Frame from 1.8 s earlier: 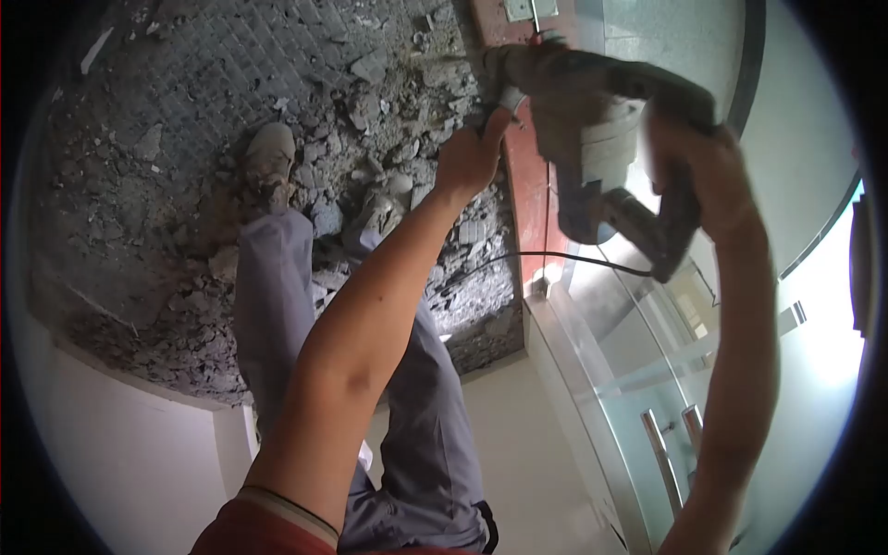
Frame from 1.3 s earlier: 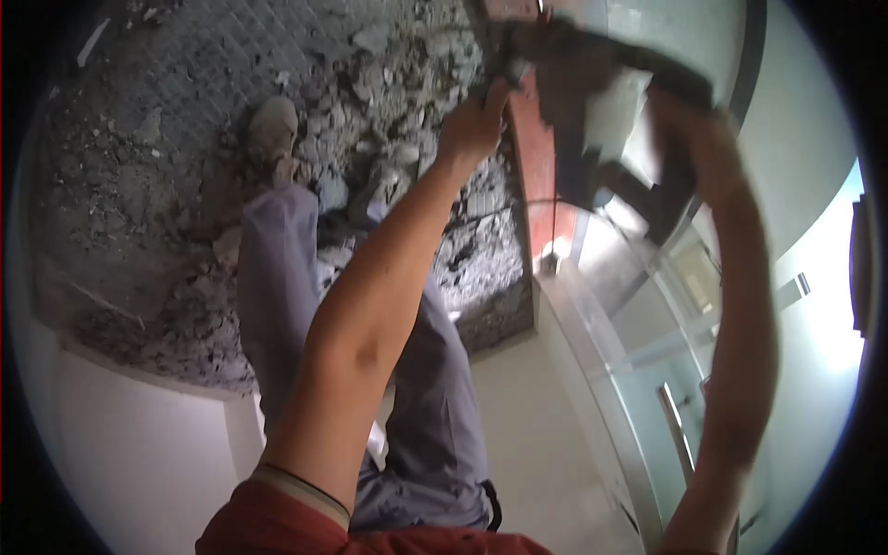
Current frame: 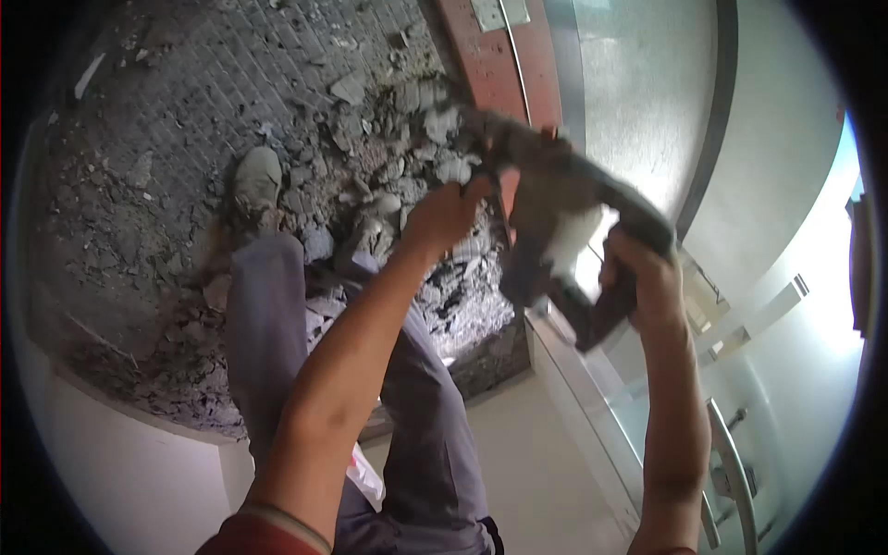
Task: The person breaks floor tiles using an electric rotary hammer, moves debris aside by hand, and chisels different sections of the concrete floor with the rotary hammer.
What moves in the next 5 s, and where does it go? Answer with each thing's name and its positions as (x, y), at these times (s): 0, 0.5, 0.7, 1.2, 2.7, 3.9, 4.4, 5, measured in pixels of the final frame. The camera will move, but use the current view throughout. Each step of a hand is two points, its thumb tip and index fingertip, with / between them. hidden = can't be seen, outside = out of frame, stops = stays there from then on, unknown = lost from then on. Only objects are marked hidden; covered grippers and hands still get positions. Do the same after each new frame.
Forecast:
blue and grey electric rotary hammer: (558, 201) (521, 156) (533, 113) (533, 138) (510, 115) (431, 295) (415, 269) (381, 267)
left hand: (479, 177)/(454, 191) (434, 123)/(420, 150) (435, 111)/(434, 144) (434, 136)/(428, 163) (407, 121)/(439, 154) (360, 269)/(355, 275) (368, 200)/(349, 180) (366, 242)/(363, 231)
right hand: (617, 238)/(608, 228) (584, 183)/(576, 179) (590, 102)/(590, 121) (608, 158)/(596, 157) (555, 126)/(565, 142) (453, 359)/(459, 340) (471, 310)/(457, 301) (397, 297)/(390, 294)

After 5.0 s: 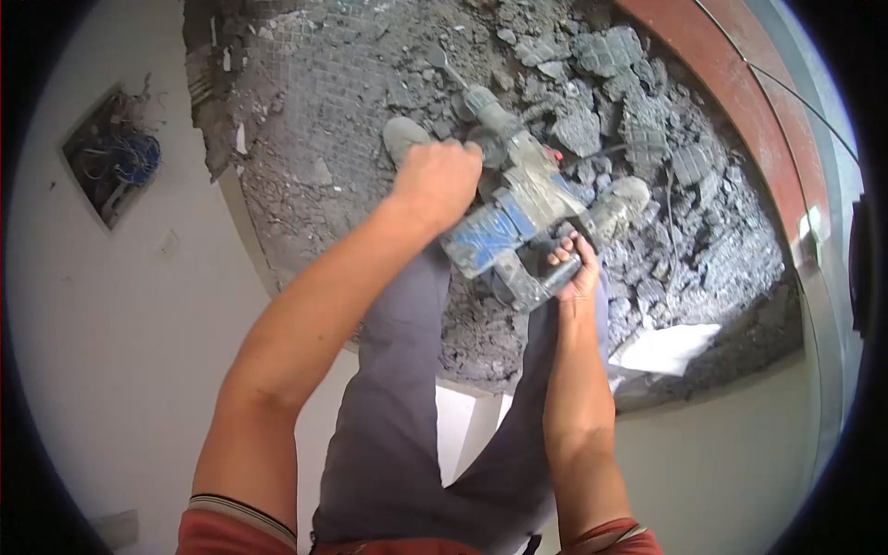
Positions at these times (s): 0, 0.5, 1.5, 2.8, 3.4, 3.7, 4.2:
blue and grey electric rotary hammer: (527, 198) (530, 181) (422, 233) (518, 138) (371, 208) (450, 230) (510, 181)
left hand: (465, 171)/(459, 159) (470, 159)/(451, 151) (312, 261)/(291, 241) (446, 99)/(416, 98) (245, 211)/(230, 197) (347, 199)/(325, 183) (443, 139)/(414, 137)
right hand: (582, 237)/(573, 233) (582, 219)/(572, 214) (492, 288)/(483, 275) (580, 171)/(576, 168) (454, 257)/(451, 246) (524, 289)/(517, 267) (565, 213)/(559, 211)

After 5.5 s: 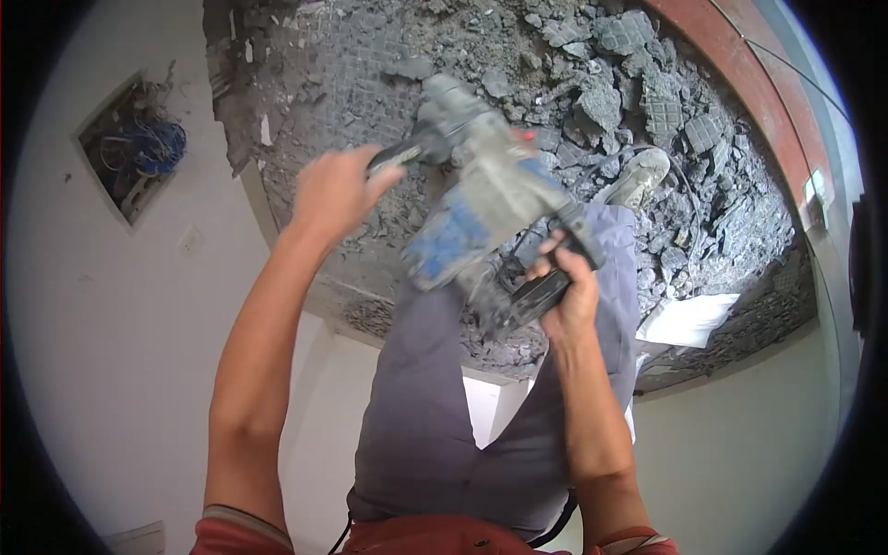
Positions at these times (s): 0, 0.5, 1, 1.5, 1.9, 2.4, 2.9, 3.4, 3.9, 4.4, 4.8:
blue and grey electric rotary hammer: (490, 194) (502, 233) (522, 149) (516, 145) (429, 191) (515, 205) (476, 246) (501, 231) (505, 223) (486, 207) (484, 199)
left hand: (398, 172)/(376, 154) (413, 220)/(395, 211) (449, 118)/(421, 123) (444, 134)/(415, 139) (332, 203)/(320, 204) (442, 189)/(420, 201) (414, 225)/(397, 224) (445, 215)/(420, 220) (457, 214)/(433, 216) (426, 195)/(403, 204) (427, 197)/(404, 201)
right hand: (560, 251)/(557, 233) (571, 266)/(564, 248) (589, 179)/(587, 185) (575, 172)/(574, 175) (496, 210)/(499, 203) (574, 245)/(578, 229) (535, 289)/(535, 275) (559, 257)/(554, 249) (559, 247)/(554, 239) (545, 229)/(544, 226) (543, 216)/(539, 212)

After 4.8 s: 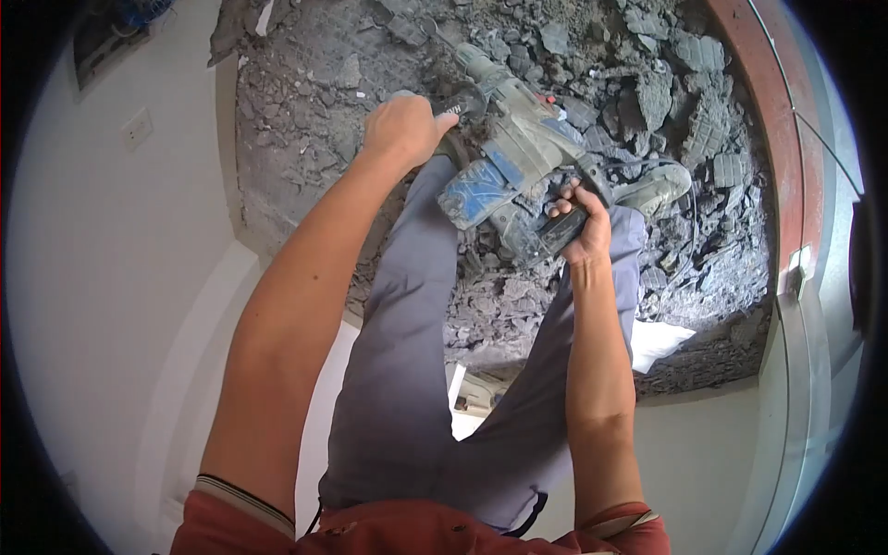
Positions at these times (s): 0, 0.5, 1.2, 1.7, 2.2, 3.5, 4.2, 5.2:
blue and grey electric rotary hammer: (520, 146) (522, 193) (502, 151) (496, 156) (509, 179) (511, 146) (509, 126) (481, 135)
left hand: (454, 120)/(419, 119) (463, 160)/(435, 156) (427, 117)/(401, 118) (427, 144)/(400, 150) (434, 166)/(412, 170) (443, 139)/(429, 145) (441, 133)/(428, 136) (417, 139)/(405, 140)
right hand: (578, 187)/(572, 182) (577, 231)/(573, 225) (562, 182)/(558, 179) (563, 195)/(556, 186) (573, 206)/(570, 205) (586, 154)/(586, 160) (586, 123)/(585, 128) (551, 133)/(552, 141)

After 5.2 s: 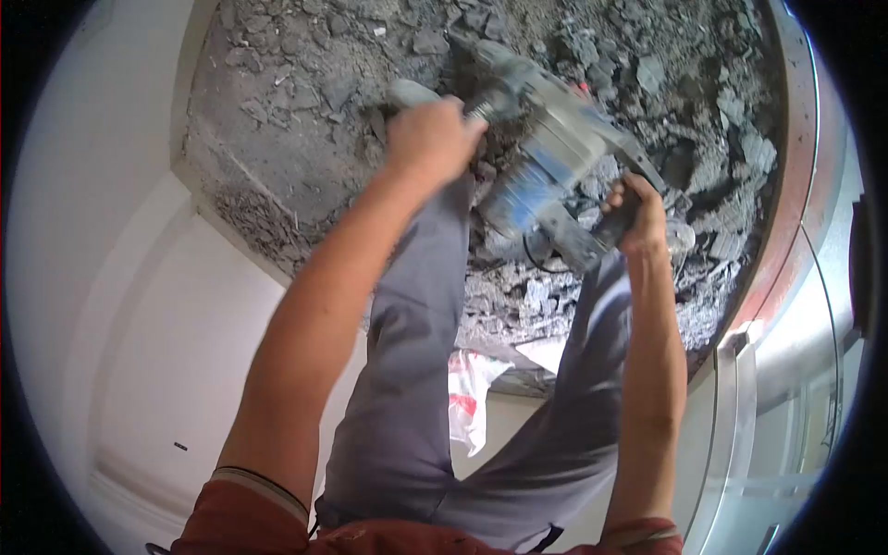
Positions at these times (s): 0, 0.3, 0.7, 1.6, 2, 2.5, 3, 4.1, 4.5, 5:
blue and grey electric rotary hammer: (558, 148) (524, 186) (565, 229) (601, 143) (581, 141) (539, 133) (520, 105) (515, 125) (530, 283) (694, 354)
left hand: (479, 122)/(455, 114) (429, 155)/(409, 142) (458, 192)/(435, 159) (524, 95)/(488, 94) (520, 84)/(489, 74) (466, 80)/(433, 82) (411, 35)/(378, 46) (407, 152)/(414, 181) (450, 256)/(435, 248) (585, 295)/(571, 269)
right hand: (628, 176)/(625, 186) (595, 220)/(588, 216) (637, 283)/(632, 258) (671, 189)/(663, 184) (631, 180)/(629, 188) (592, 180)/(587, 186) (591, 182)/(593, 173) (563, 247)/(574, 224) (506, 473)/(545, 431) outside/(665, 536)

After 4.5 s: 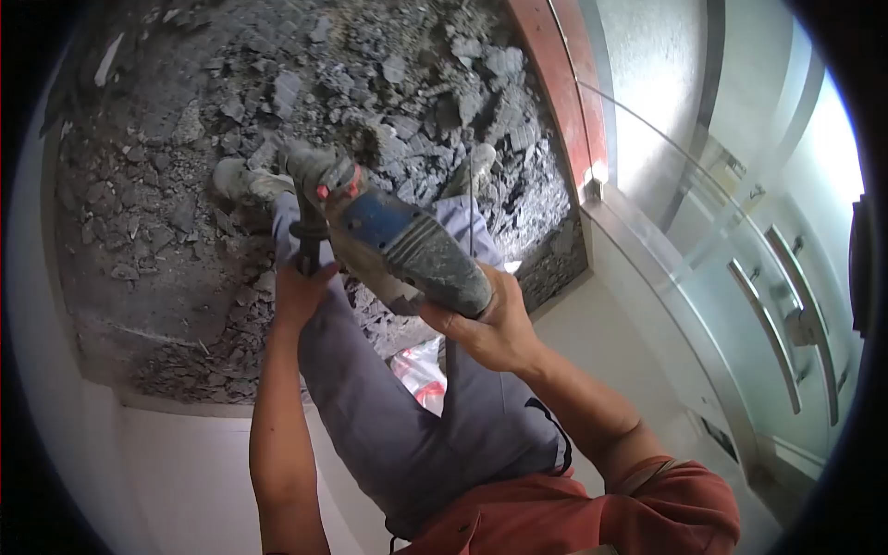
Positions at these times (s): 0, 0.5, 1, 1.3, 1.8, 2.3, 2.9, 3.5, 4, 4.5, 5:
blue and grey electric rotary hammer: (382, 243) (486, 212) (228, 165) (152, 189) (105, 158) (167, 34) (120, 146) (105, 162) (85, 190) (77, 183) (109, 131)
left hand: (335, 267)/(323, 270) (420, 232)/(404, 225) (241, 203)/(238, 200) (210, 205)/(218, 207) (186, 175)/(199, 190) (229, 105)/(233, 128) (163, 206)/(162, 203) (179, 225)/(179, 212) (132, 220)/(134, 212) (137, 224)/(130, 213) (152, 185)/(155, 175)
right hand: (426, 310)/(427, 284) (545, 311)/(543, 287) (181, 239)/(204, 220) (86, 266)/(102, 262) (34, 214)/(41, 199) unknown

